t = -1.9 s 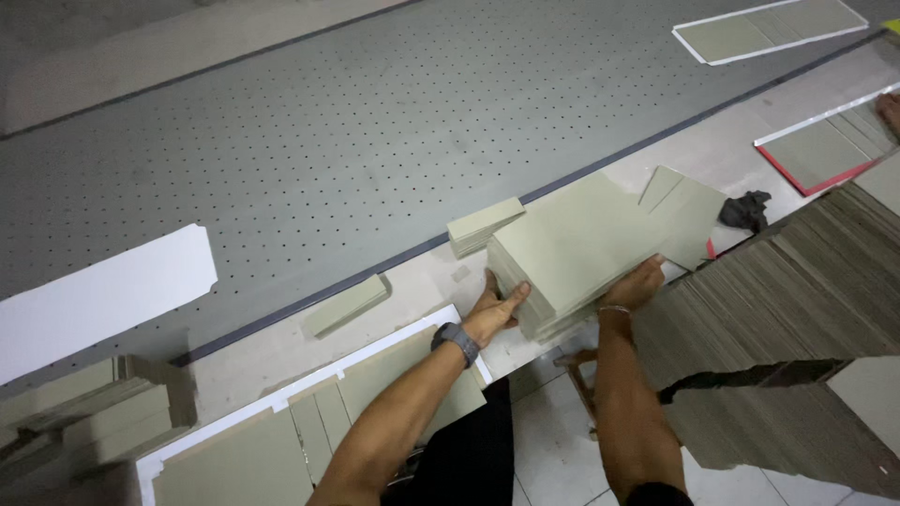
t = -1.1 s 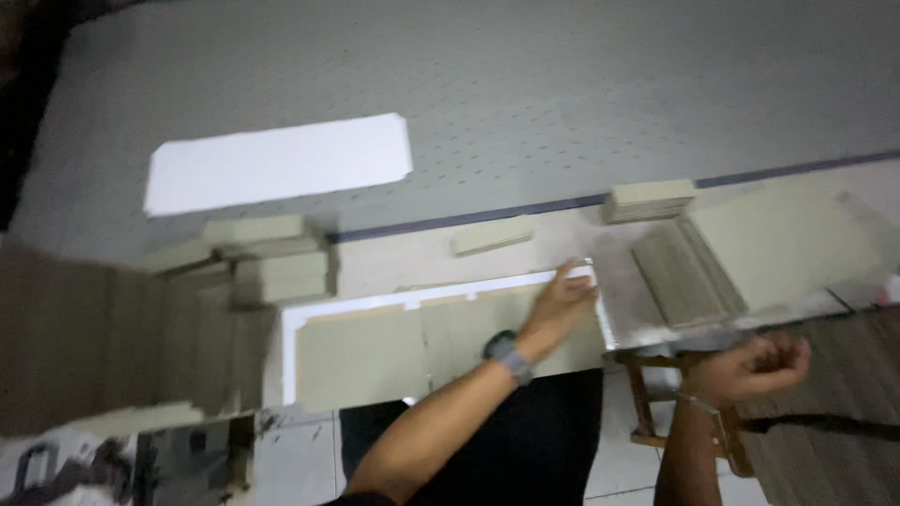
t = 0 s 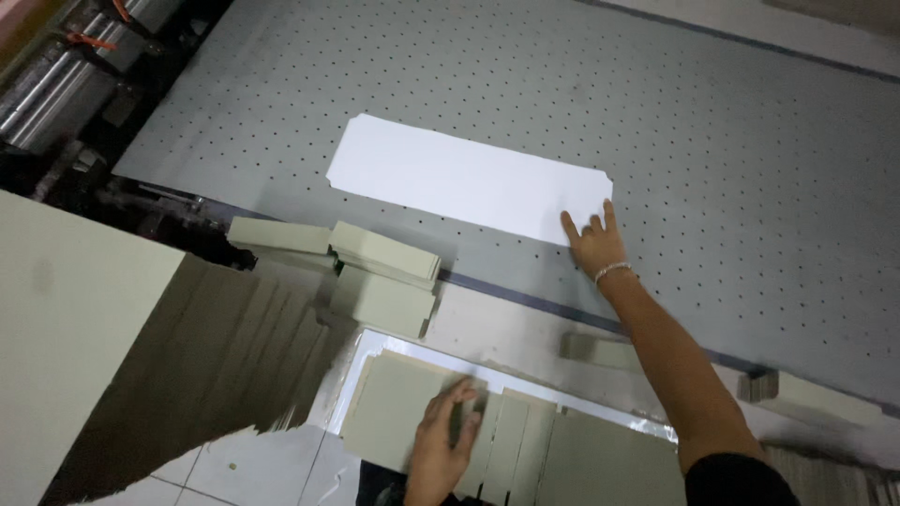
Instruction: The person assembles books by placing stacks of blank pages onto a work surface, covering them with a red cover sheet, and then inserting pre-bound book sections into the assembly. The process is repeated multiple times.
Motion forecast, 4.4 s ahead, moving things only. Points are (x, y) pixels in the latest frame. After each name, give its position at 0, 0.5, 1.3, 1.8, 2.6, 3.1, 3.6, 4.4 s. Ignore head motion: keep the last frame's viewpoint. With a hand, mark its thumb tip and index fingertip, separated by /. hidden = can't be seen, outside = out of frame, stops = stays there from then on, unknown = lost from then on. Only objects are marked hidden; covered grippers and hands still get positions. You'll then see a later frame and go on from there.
red cover sheet with white back: (471, 180) (474, 206) (774, 472) (631, 485) (531, 477) (527, 464) (517, 454) (521, 456)
left hand: (475, 415)/(472, 384) (553, 288)/(557, 246) (504, 322)/(509, 306) (420, 346)/(411, 324) (384, 368)/(366, 360) (380, 366)/(365, 376) (377, 365)/(353, 356) (382, 368)/(357, 357)
right hand: (584, 242)/(565, 214) (575, 278)/(563, 265) outside (893, 486)/(889, 499) (723, 492)/(729, 478) (717, 488)/(714, 470) (681, 466)/(692, 463) (683, 465)/(691, 452)

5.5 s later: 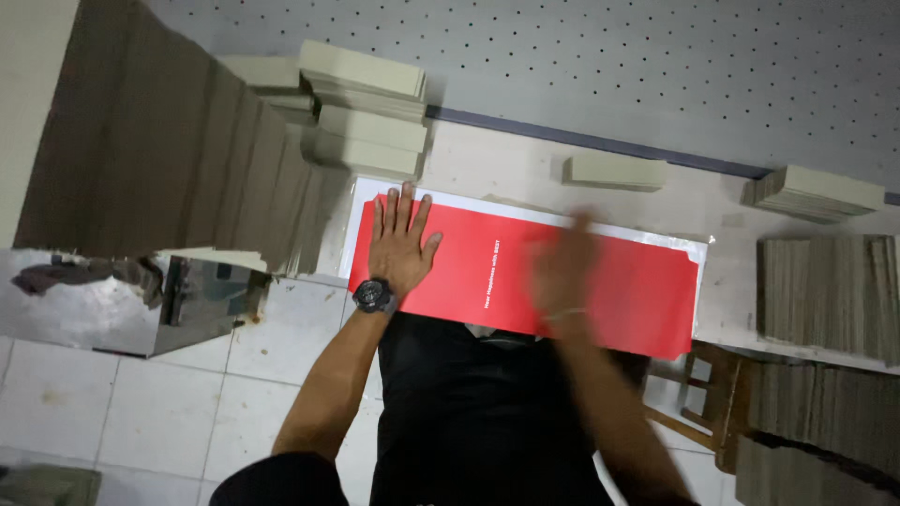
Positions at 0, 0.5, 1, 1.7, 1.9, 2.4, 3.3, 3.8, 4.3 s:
red cover sheet with white back: (520, 278) (518, 280) (520, 283) (517, 277) (517, 281) (611, 75) (812, 87) stops
large grey board: hidden hidden hidden hidden hidden (490, 46) (718, 60) stops
large grey board: hidden hidden hidden hidden hidden (785, 91) (899, 112) stops
narrow grey board strip: hidden hidden hidden hidden hidden (594, 73) (807, 85) stops
narrow grey board strip: hidden hidden hidden hidden hidden (624, 82) (833, 92) stops
narrow grey board strip: hidden hidden hidden hidden hidden hidden (694, 179) (646, 273) (557, 292)
narrow grey board strip: hidden hidden hidden hidden hidden hidden (642, 170) (646, 169) (524, 280)
left hand: (441, 233)/(429, 196) (442, 236)/(431, 200) (442, 237)/(433, 201) (409, 302)/(425, 267) (364, 294)/(401, 266) outside (622, 182)/(615, 142) (604, 198)/(588, 163) (526, 305)/(494, 289)
right hand: (546, 247)/(575, 213) (639, 278)/(680, 253) (485, 262)/(514, 229) (645, 320)/(657, 297) (672, 344)/(668, 313) outside (672, 226)/(693, 204) (604, 293)/(639, 279) (528, 311)/(549, 285)

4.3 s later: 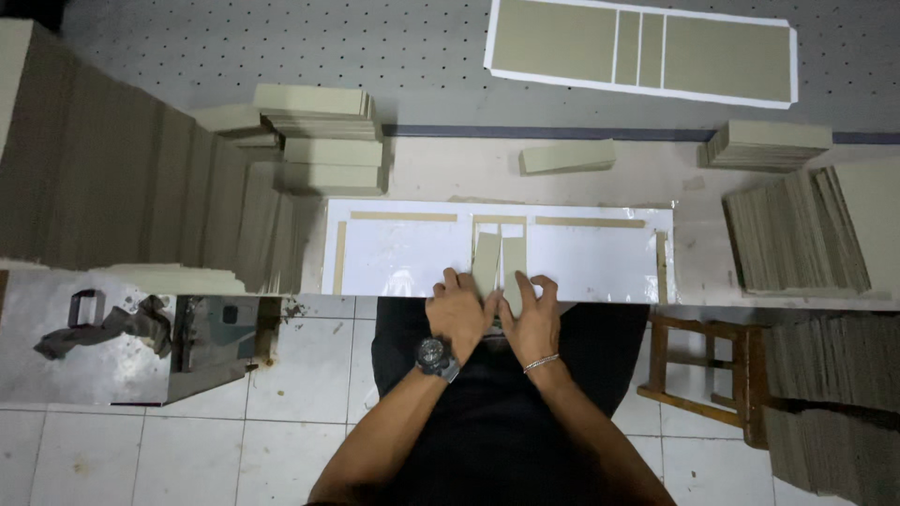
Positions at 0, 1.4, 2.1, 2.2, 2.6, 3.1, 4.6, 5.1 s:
large grey board: hidden hidden outside outside outside outside (844, 398) (763, 386)
large grey board: hidden hidden hidden hidden hidden hidden outside (734, 157)
left hand: (499, 295)/(467, 284) (499, 282)/(499, 234) (884, 294)/outside (887, 292)/outside (850, 165)/(809, 146) outside/(866, 150) (840, 192)/(779, 174) (624, 216)/(629, 211)
right hand: (503, 301)/(518, 273) (511, 278)/(523, 240) outside outside (895, 292)/outside outside (798, 428)/(836, 415) (710, 429)/(742, 400)

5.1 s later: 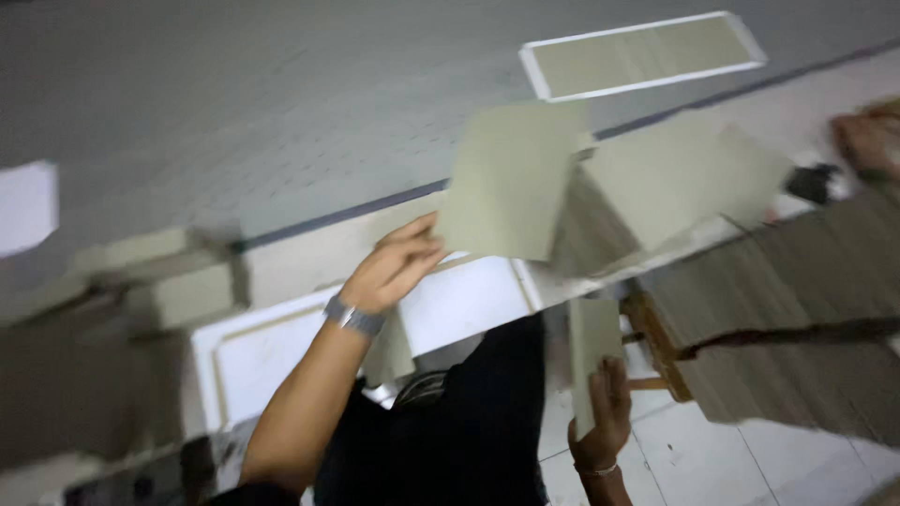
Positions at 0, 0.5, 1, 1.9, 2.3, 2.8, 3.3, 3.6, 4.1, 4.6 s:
red cover sheet with white back: (25, 208) (25, 208) (25, 208) (25, 208) (25, 208) (25, 208) (25, 208) (25, 208) (25, 208) outside
large grey board: (596, 358) (472, 315) (472, 307) stops
large grey board: (509, 180) (236, 367) (298, 378) (303, 370) (300, 370) (293, 371) stops
left hand: (438, 257)/(444, 251) (314, 401)/(314, 404) (364, 398)/(361, 407) (310, 393)/(336, 412) (312, 386)/(340, 406) (326, 350)/(316, 346) (338, 333)/(327, 323) (340, 338)/(331, 326) (334, 337)/(322, 325) (309, 334)/(295, 323)
right hand: (581, 412)/(595, 375) (465, 345)/(434, 335) (472, 338)/(436, 325) (337, 361)/(335, 322) (336, 356)/(327, 317) (414, 325)/(409, 293) (411, 318)/(409, 288) (408, 314)/(418, 277) (302, 201)/(260, 174) (295, 170)/(253, 157)

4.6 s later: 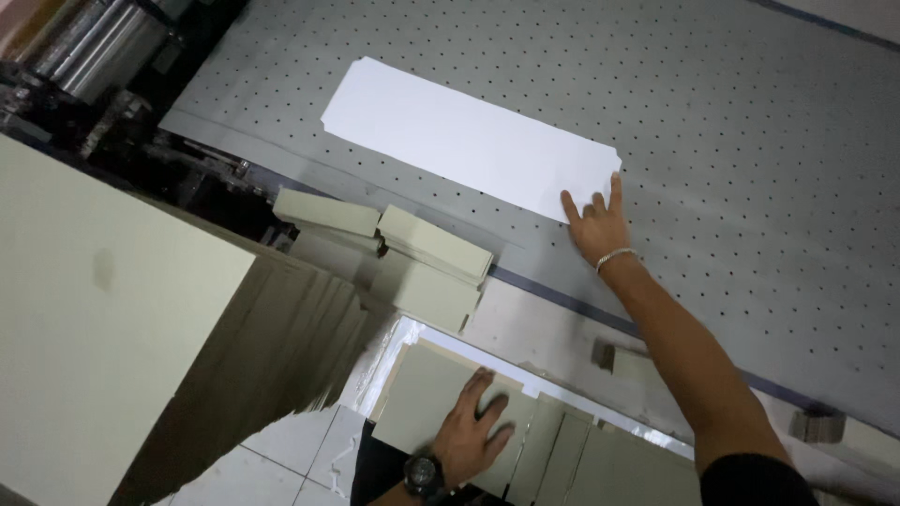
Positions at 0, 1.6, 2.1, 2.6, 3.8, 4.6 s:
red cover sheet with white back: (471, 141) outside outside outside (564, 474) (567, 487)
left hand: (513, 424)/(506, 400) (532, 351)/(542, 332) (412, 369)/(394, 358) (418, 351)/(400, 340) (402, 343)/(382, 335) (469, 386)/(459, 358)

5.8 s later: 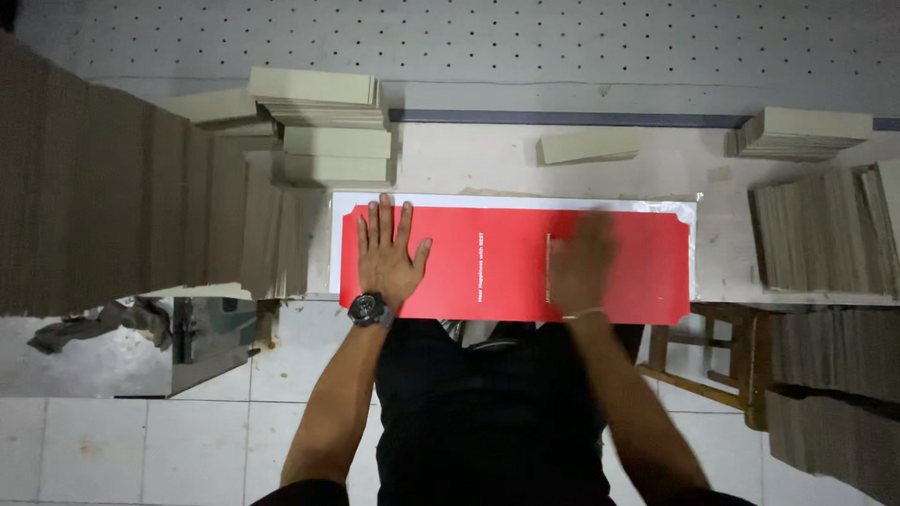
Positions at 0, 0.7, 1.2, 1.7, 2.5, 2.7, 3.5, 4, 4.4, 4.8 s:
red cover sheet with white back: (513, 264) (510, 253) (520, 271) (519, 266) outside (738, 12) stops
narrow grey board strip: hidden hidden hidden hidden outside (749, 13) stops
narrow grey board strip: hidden hidden hidden hidden outside (723, 10) stops
large grey board: hidden hidden hidden hidden outside (830, 24) stops
narrow grey board strip: hidden hidden hidden hidden (587, 142) (584, 147) (623, 240) (527, 267) (532, 271) (532, 260)
narrow grey board strip: hidden hidden hidden hidden hidden hidden (589, 136) (499, 268) (507, 280) (506, 274)
left hand: (432, 239)/(409, 203) (430, 240)/(409, 202) (427, 246)/(407, 207) (379, 302)/(395, 273) outside (477, 24)/outside (568, 153)/(565, 126) (510, 295)/(484, 282) (522, 279)/(504, 246) (519, 266)/(509, 223)
right hand: (556, 244)/(584, 213) (463, 252)/(495, 211) (507, 265)/(539, 223) (649, 313)/(646, 278) (776, 15)/outside (616, 151)/(619, 111) (633, 253)/(631, 248) (538, 275)/(542, 274) (535, 280)/(549, 256) (529, 269)/(534, 235)

